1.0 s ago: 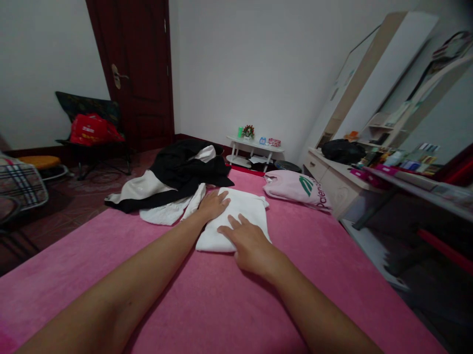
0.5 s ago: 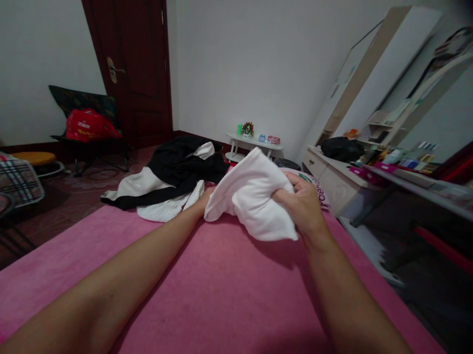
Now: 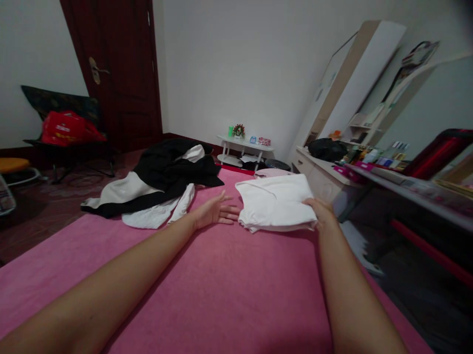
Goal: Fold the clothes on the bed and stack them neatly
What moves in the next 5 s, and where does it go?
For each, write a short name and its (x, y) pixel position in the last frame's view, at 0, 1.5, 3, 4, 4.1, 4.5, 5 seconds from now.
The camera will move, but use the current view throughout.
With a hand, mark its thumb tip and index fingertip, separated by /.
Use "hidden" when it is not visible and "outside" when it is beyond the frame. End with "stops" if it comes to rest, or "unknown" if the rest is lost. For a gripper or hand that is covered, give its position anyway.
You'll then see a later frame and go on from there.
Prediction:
folded white garment: (275, 203) (298, 213) (301, 215) stops
left hand: (226, 191)/(237, 197) (238, 214)/(239, 213) (239, 217)/(242, 216) stops
right hand: (303, 205)/(303, 201) (322, 214)/(329, 208) (243, 219)/(239, 211) stops

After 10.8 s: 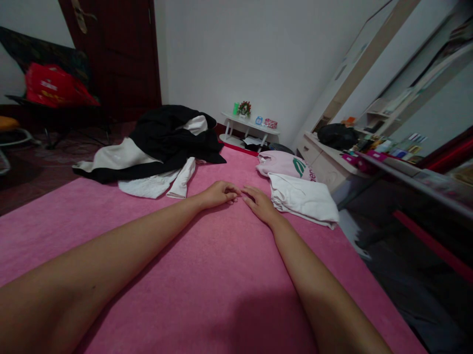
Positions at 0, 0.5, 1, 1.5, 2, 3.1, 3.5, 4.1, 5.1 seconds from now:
black shirt with pale lining: (162, 140) (162, 140) (162, 140) (162, 140) (169, 139) (204, 201) (200, 207) (232, 185) (240, 225)
left hand: (239, 196)/(242, 196) (239, 196)/(243, 195) (238, 196)/(243, 195) (199, 159)/(206, 159) (178, 146)/(168, 127) (255, 225)/(258, 217) (200, 177)/(205, 175) (172, 162)/(188, 156) (140, 278)/(147, 294)
right hand: (244, 197)/(240, 190) (244, 197)/(240, 190) (244, 197)/(240, 190) (243, 196)/(238, 189) (243, 196)/(238, 189) (281, 171)/(276, 171) (214, 264)/(195, 226) (299, 169)/(299, 166) (294, 236)/(263, 208)

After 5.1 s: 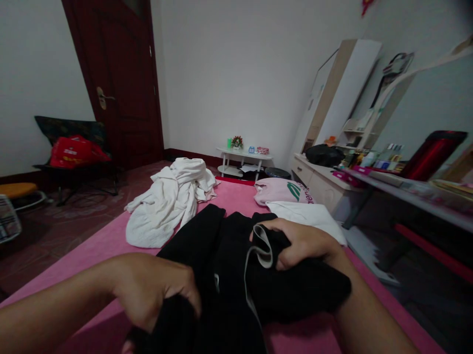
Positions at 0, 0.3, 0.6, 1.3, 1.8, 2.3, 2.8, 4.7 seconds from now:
black shirt with pale lining: (236, 270) (233, 198) (237, 211) (238, 210) (240, 215) (237, 217) (239, 217) (233, 250)
left hand: (151, 342)/outside (187, 165)/(185, 157) (205, 200)/(205, 189) (215, 231)/(234, 222) (209, 228)/(218, 228) (200, 220)/(202, 205) (188, 192)/(192, 193) (217, 200)/(214, 189)
right hand: (283, 275)/(255, 249) (301, 182)/(289, 185) (279, 202)/(275, 207) (231, 255)/(232, 242) (292, 193)/(311, 179) (266, 222)/(263, 218) (266, 224)/(264, 222) (254, 202)/(256, 198)

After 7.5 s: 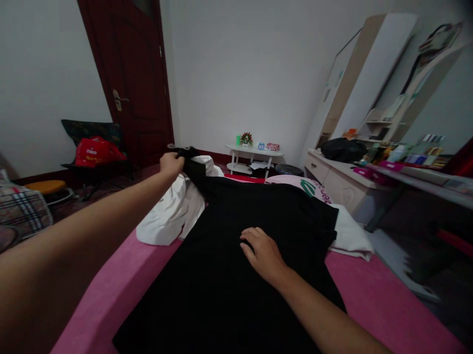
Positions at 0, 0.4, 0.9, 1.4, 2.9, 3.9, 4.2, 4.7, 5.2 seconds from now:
black shirt with pale lining: (240, 256) (245, 267) (244, 268) (257, 261) (277, 264) (268, 261) (268, 261) (268, 261) (266, 257)
left hand: (186, 158)/(188, 159) (235, 215)/(243, 204) (182, 263)/(164, 263) (223, 245)/(214, 244) (255, 236)/(249, 218) (243, 217)/(243, 205) (241, 223)/(245, 211) (243, 220)/(247, 212) (245, 227)/(249, 219)
right hand: (244, 244)/(239, 240) (248, 247)/(238, 236) (252, 209)/(256, 187) (269, 173)/(277, 171) (292, 200)/(290, 185) (272, 280)/(251, 249) (241, 319)/(224, 262) (262, 211)/(268, 199) (269, 209)/(264, 204)

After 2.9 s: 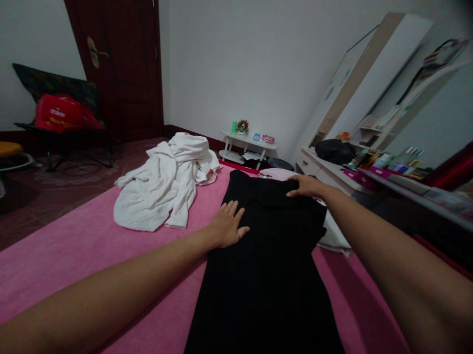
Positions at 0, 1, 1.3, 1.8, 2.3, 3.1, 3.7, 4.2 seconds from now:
left hand: (250, 228)/(244, 209) (239, 208)/(239, 196) (236, 213)/(241, 202) (238, 210)/(243, 203) (240, 218)/(244, 210) (253, 236)/(260, 224) stops
right hand: (289, 194)/(288, 179) (269, 277)/(248, 243) (249, 333)/(224, 259) (257, 203)/(265, 191) (265, 201)/(259, 195) (312, 218)/(321, 217) (303, 224)/(297, 218) (323, 238)/(305, 223)

